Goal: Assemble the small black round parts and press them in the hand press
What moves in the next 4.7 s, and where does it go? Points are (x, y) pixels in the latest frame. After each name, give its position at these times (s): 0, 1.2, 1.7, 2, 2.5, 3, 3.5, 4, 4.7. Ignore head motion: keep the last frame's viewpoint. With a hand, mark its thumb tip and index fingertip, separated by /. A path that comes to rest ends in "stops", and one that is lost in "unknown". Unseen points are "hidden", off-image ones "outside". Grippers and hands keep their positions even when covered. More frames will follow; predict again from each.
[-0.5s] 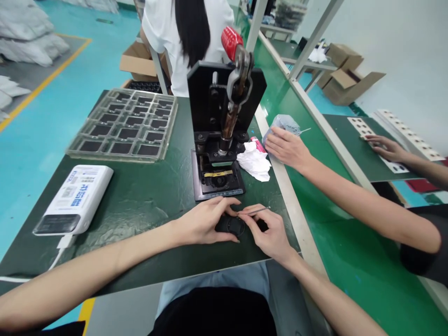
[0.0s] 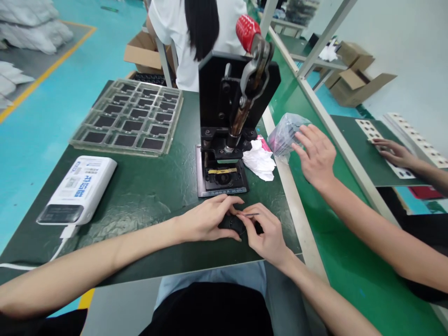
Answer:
small black round part: (238, 225) (220, 177) (221, 180) (221, 180) (221, 180) (221, 180) (221, 172) (347, 151) (354, 167)
thin metal pick tool: (248, 215) (281, 215) (331, 12) hidden hidden hidden hidden hidden hidden
hand press lever with red grip: (248, 32) (248, 32) (248, 32) (257, 9) (257, 142) (237, 37) stops
left hand: (266, 242)/(269, 205) (252, 183)/(241, 171) (257, 210)/(261, 210) (257, 209)/(261, 209) (256, 209)/(260, 208) (256, 209)/(259, 209) (252, 211)/(255, 209) (253, 208)/(256, 207) (252, 207)/(255, 206)
right hand: (270, 215)/(266, 222) (304, 201)/(283, 197) (331, 8)/(300, 54) outside/(275, 89) (274, 139)/(279, 136) (300, 114)/(295, 138) (241, 175)/(257, 173) (376, 166)/(389, 168) (335, 189)/(337, 188)

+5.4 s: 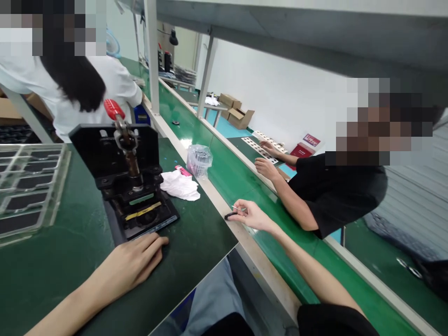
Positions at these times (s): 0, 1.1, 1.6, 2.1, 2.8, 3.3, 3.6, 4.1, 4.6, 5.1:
small black round part: (230, 216) (168, 294) (168, 294) (168, 294) (160, 293) (161, 298) (164, 294) (164, 292) (164, 295) (165, 296)
thin metal pick tool: hidden (186, 227) (162, 224) (160, 225) (153, 223) (158, 223) (205, 237) (199, 262) (202, 264) (204, 252)
left hand: (186, 251)/(193, 245) (211, 273)/(211, 242) (212, 275)/(218, 244) (212, 276)/(222, 243) (215, 283)/(212, 247) (215, 282)/(212, 244) (215, 284)/(210, 242) (216, 280)/(208, 242) (218, 283)/(209, 243) (217, 283)/(205, 244)
right hand: (252, 218)/(260, 213) (214, 209)/(208, 215) (192, 205)/(187, 214) (183, 212)/(177, 215) (177, 212)/(175, 216) (180, 210)/(179, 215) (212, 230)/(212, 237) (213, 250)/(211, 256) (214, 251)/(210, 259) (216, 237)/(217, 245)

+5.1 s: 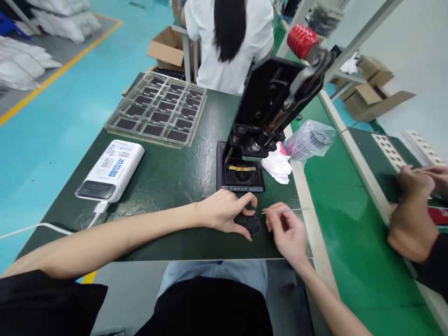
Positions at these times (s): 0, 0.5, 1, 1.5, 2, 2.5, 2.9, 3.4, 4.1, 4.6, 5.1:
thin metal pick tool: (277, 212) (294, 210) (280, 211) (277, 214) (273, 218) (265, 217) (295, 210) (278, 210) (274, 212) (268, 211) (266, 208)
right hand: (294, 209)/(291, 215) (302, 205)/(293, 202) (292, 210)/(286, 219) (287, 212)/(284, 219) (285, 214)/(281, 218) (281, 215)/(278, 219) (301, 205)/(297, 210) (312, 209)/(306, 200) (302, 216)/(295, 211) (288, 214)/(287, 218) (287, 210)/(288, 218)

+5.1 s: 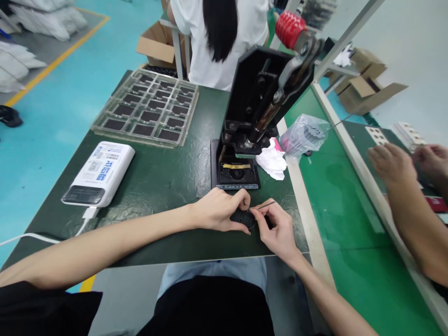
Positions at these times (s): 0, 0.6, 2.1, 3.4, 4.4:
small black round part: (246, 219) (233, 170) (232, 172) (244, 151) (364, 158)
thin metal pick tool: (262, 207) (283, 201) hidden hidden hidden
hand press lever with red grip: (290, 31) (290, 31) (275, 26) (278, 21) (278, 21)
left hand: (275, 234)/(271, 204) (265, 180)/(255, 166) (263, 183)/(251, 189) (263, 201)/(250, 204) (264, 199)/(253, 202)
right hand: (283, 208)/(284, 216) (302, 197)/(289, 194) outside/(307, 52) (247, 169)/(267, 166) (391, 173)/(396, 178)

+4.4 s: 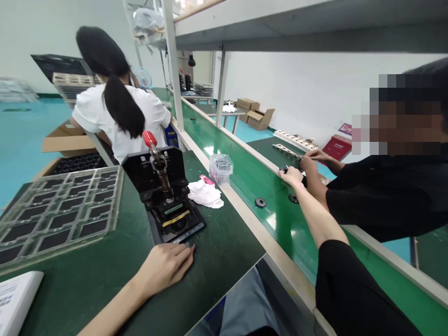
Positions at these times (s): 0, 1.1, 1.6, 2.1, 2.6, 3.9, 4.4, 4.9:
small black round part: (283, 170) (276, 189) (276, 189) (276, 189) hidden hidden hidden hidden
small black round part: (260, 203) (247, 224) (218, 282) (226, 289) (225, 282) (222, 275) stops
thin metal pick tool: hidden hidden (250, 235) (205, 231) (219, 219) (235, 251) (232, 253) (225, 261)
left hand: (219, 252)/(213, 261) (229, 254)/(221, 265) (248, 284)/(253, 265) (251, 289)/(250, 285) (248, 291)/(250, 280) (246, 270)/(239, 247) stops
right hand: (303, 171)/(308, 173) (276, 214)/(276, 226) (269, 221)/(261, 222) (218, 215)/(216, 224) (227, 212)/(224, 216) (244, 245)/(247, 252) (240, 247)/(243, 254) (238, 251)/(239, 259)

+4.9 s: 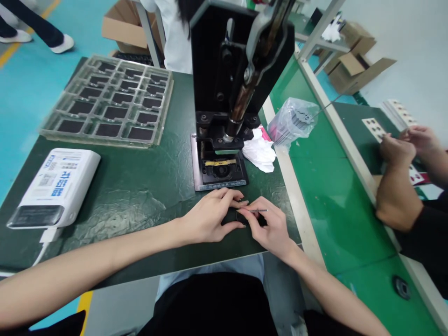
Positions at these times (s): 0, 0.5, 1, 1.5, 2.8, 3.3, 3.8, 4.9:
small black round part: (242, 217) (240, 214) (239, 211) (239, 209) hidden hidden (243, 195) (244, 208)
thin metal pick tool: (253, 210) (249, 210) (275, 204) (257, 200) hidden hidden hidden (257, 199)
left hand: (269, 225)/(269, 202) (269, 225)/(268, 192) (265, 221)/(269, 195) (268, 226)/(264, 195) unknown
right hand: (271, 209)/(269, 216) (269, 209)/(271, 219) (293, 198)/(283, 187) (286, 206)/(278, 198) (264, 195)/(266, 196) (263, 194)/(264, 192) (281, 195)/(276, 197) (278, 201)/(274, 206)

